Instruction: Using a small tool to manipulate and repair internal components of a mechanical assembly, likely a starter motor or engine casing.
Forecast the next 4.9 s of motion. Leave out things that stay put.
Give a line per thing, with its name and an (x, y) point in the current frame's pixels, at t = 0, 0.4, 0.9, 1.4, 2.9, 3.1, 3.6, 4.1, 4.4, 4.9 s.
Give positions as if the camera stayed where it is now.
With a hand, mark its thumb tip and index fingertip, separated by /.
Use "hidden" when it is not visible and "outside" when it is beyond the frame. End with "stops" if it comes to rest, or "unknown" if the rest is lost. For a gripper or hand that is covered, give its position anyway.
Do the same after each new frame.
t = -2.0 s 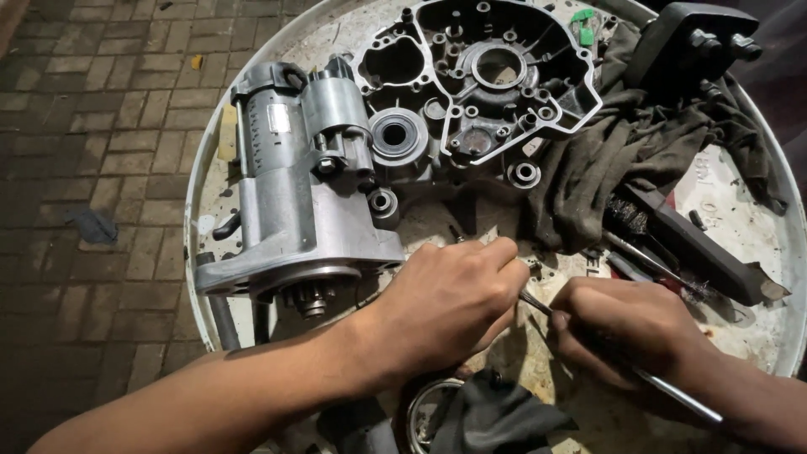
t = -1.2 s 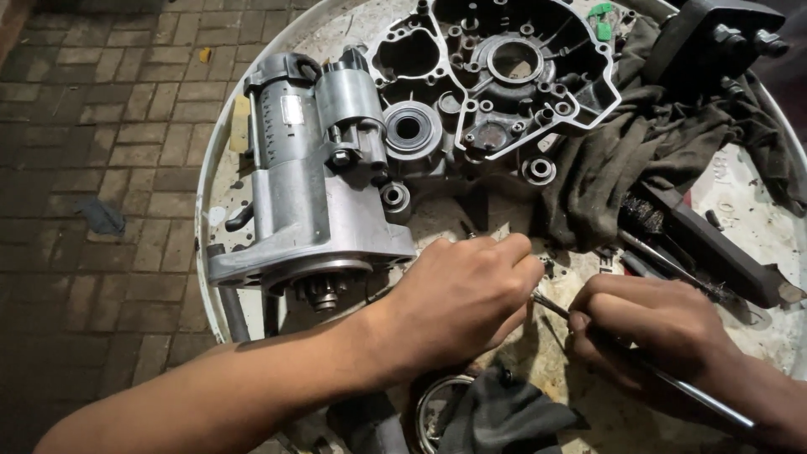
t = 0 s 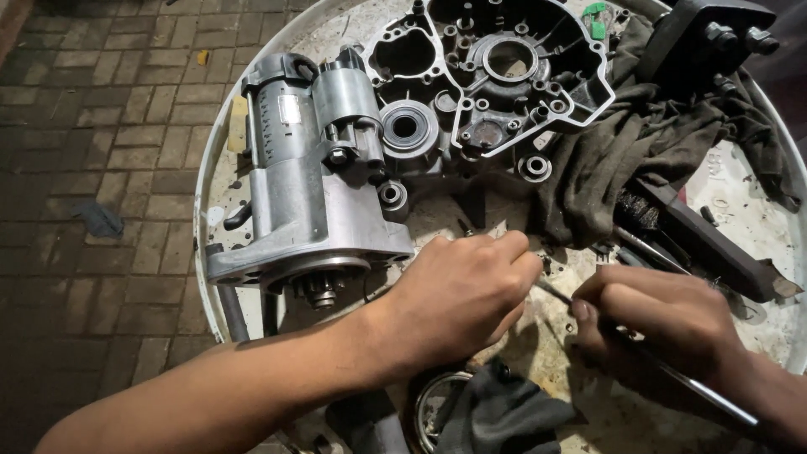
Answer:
thin metal scraper tool: (644, 353) (638, 348) (641, 342) (644, 330) (672, 296) (669, 310) (651, 346) (632, 348) (647, 348) (640, 356)
left hand: (525, 297)/(512, 280) (523, 284)/(510, 282) (526, 278)/(511, 282) (530, 287)/(501, 277) (528, 309)/(528, 314) (510, 285)/(508, 297) (518, 300)/(530, 282) (513, 289)/(531, 285) (496, 291)/(528, 291) (489, 289)/(523, 292)
right hand: (578, 298)/(613, 332) (574, 296)/(607, 327) (585, 284)/(604, 318) (594, 272)/(616, 302) (597, 263)/(632, 261) (598, 283)/(624, 277) (579, 309)/(616, 324) (567, 323)/(602, 327) (578, 321)/(609, 327) (575, 322)/(608, 329)

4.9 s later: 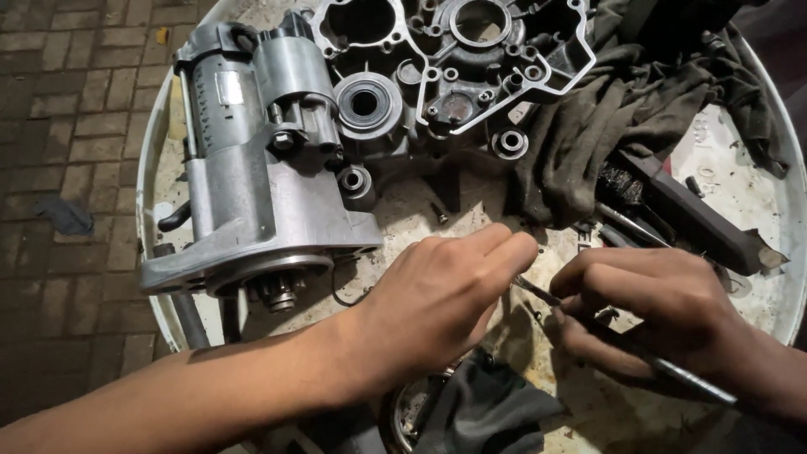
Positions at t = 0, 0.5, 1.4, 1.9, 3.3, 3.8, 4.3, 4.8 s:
thin metal scraper tool: (623, 342) (632, 341) (642, 333) (596, 290) (605, 322) (606, 325) (601, 333) (609, 324)
left hand: (464, 276)/(500, 278) (486, 284)/(512, 271) (488, 281)/(511, 278) (493, 258)/(484, 263) (467, 269)/(489, 265) (469, 267)/(491, 260) (475, 269)/(500, 255) (471, 267)/(490, 263)
right hand: (555, 308)/(590, 313) (556, 322)/(590, 324) (568, 313)/(577, 308) (515, 305)/(557, 284) (513, 287)/(575, 292) (516, 289)/(576, 296) (510, 306)/(565, 301) (521, 280)/(574, 292)

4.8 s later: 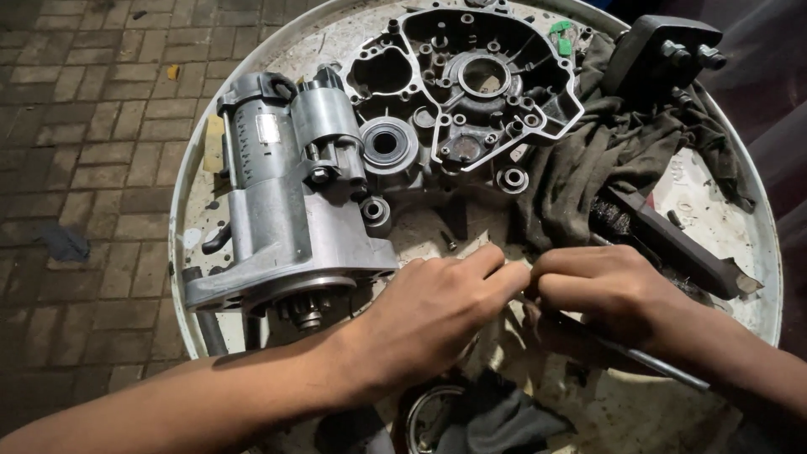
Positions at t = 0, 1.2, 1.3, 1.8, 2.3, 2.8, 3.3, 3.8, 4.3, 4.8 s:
thin metal scraper tool: (610, 344) (612, 342) (607, 338) (613, 343) (602, 360) (603, 361) (603, 360) (603, 366) (609, 355) (606, 348)
left hand: (482, 293)/(500, 289) (472, 294)/(502, 286) (472, 293)/(501, 285) (476, 295)/(502, 291) (492, 294)/(505, 292) (497, 293)/(510, 281) (502, 294)/(512, 284) (499, 294)/(515, 285) (493, 291)/(502, 289) (484, 287)/(479, 295)
right hand: (529, 305)/(577, 316) (526, 308)/(574, 316) (526, 308)/(580, 310) (535, 298)/(583, 315) (534, 325)/(571, 324) (539, 319)/(580, 330) (540, 315)/(571, 323) (533, 320)/(574, 333) (532, 321)/(579, 320) (528, 306)/(574, 319)

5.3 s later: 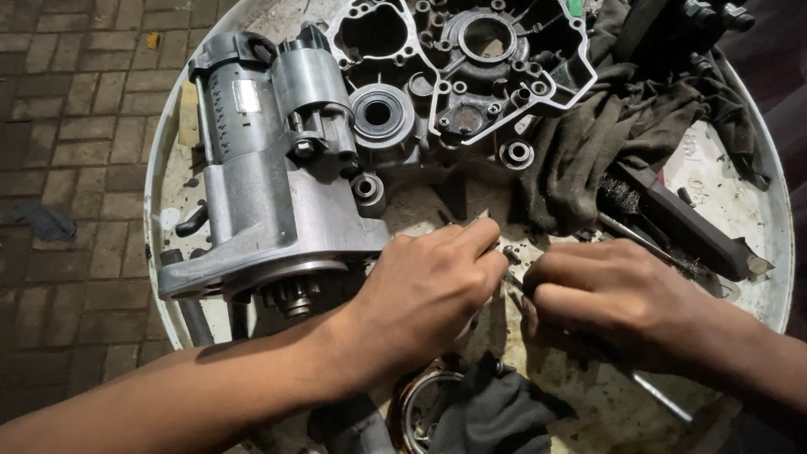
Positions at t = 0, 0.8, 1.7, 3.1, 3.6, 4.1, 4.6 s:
thin metal scraper tool: (600, 349) (608, 340) (594, 347) (611, 334) (603, 340) stops
right hand: (527, 301)/(555, 312) (525, 292)/(574, 305) (523, 313)/(568, 314) (526, 297)/(576, 309) (520, 295)/(569, 310) (527, 305)/(573, 314) (522, 307)/(579, 312)

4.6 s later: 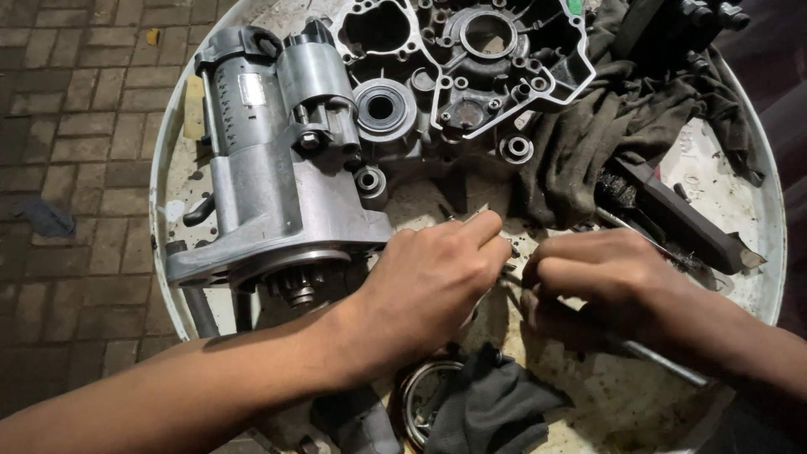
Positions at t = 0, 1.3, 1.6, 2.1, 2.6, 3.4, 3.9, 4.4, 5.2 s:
left hand: (476, 256)/(477, 270) (477, 261)/(480, 268) (474, 260)/(482, 267) (475, 256)/(480, 267) (472, 262)/(482, 267) (479, 258)/(479, 269) (478, 263)/(483, 272) (493, 260)/(478, 278) (493, 261)/(483, 277)
right hand: (522, 298)/(578, 304) (524, 281)/(566, 294) (520, 286)/(563, 300) (522, 287)/(557, 298) (523, 285)/(559, 294) (534, 283)/(574, 298) (526, 293)/(575, 302) (531, 314)/(572, 311) (534, 308)/(577, 306)

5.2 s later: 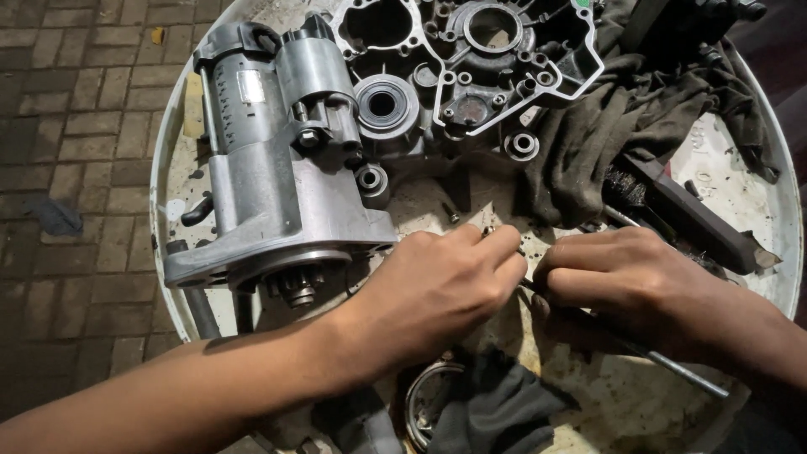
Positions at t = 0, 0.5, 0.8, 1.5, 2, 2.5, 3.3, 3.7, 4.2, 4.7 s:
thin metal scraper tool: (622, 340) (619, 339) (621, 341) (616, 339) (628, 334) (620, 341) (628, 311) (630, 313) (632, 305) (637, 296)
right hand: (539, 311)/(584, 309) (538, 311)/(577, 308) (538, 313)/(579, 313) (537, 310)/(585, 308) (536, 303)/(588, 315) (533, 314)/(588, 312) (535, 279)/(575, 297) (536, 283)/(580, 301) (536, 273)/(568, 296) (545, 271)/(579, 290)

